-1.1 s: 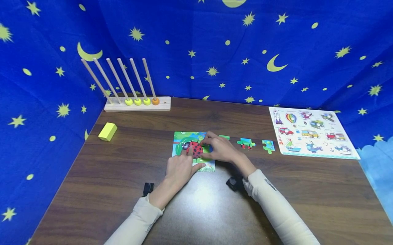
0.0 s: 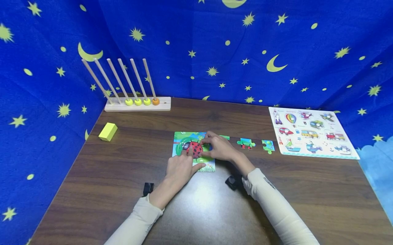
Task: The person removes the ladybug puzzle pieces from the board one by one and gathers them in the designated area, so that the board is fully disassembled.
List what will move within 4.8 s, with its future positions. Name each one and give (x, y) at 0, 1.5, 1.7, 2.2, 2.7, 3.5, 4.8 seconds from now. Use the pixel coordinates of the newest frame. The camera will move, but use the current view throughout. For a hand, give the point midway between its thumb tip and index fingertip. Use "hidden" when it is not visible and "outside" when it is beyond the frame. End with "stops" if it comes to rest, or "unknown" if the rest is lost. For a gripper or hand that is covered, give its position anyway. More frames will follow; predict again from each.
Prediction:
right hand: (198, 152) (199, 151) (198, 151) (208, 150) (208, 153) stops

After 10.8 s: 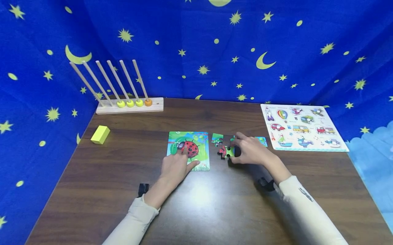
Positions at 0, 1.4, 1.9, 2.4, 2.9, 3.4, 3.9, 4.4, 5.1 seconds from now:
red and green jigsaw piece: (227, 152) (266, 158) stops
left hand: (192, 154) (192, 155) (191, 155) (180, 152) (177, 154) stops
right hand: (230, 153) (267, 160) (263, 158) (245, 158) (217, 154) (194, 151) (186, 150) stops

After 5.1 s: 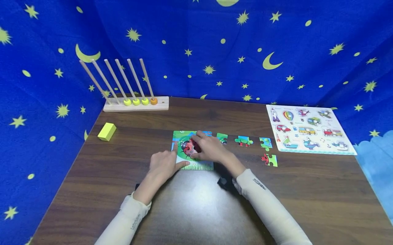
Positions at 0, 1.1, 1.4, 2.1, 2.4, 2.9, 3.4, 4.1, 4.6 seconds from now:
red jigsaw piece with black spots: (193, 148) (201, 150) (212, 152) (239, 156) (245, 158) stops
right hand: (189, 149) (200, 153) (209, 154) (238, 156) (242, 157) (243, 157) (238, 157) (210, 156) (188, 150)

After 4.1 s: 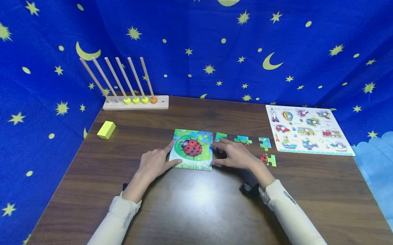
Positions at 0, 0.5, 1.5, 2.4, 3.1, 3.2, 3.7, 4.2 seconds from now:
green jigsaw piece with ladybug head: (181, 146) (181, 146) (181, 146) (181, 146) (183, 146) (185, 146) (205, 145) (219, 148)
right hand: (209, 155) (187, 149) (181, 148) (182, 149) (185, 149) (187, 148) (206, 147) (219, 150)

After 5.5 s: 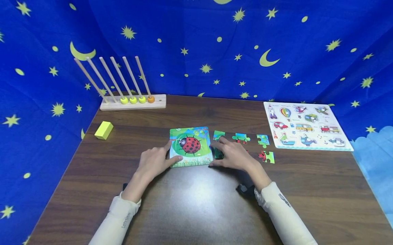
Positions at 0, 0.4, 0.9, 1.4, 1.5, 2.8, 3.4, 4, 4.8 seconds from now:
left hand: (175, 148) (191, 156) (193, 158) stops
right hand: (208, 155) (201, 155) stops

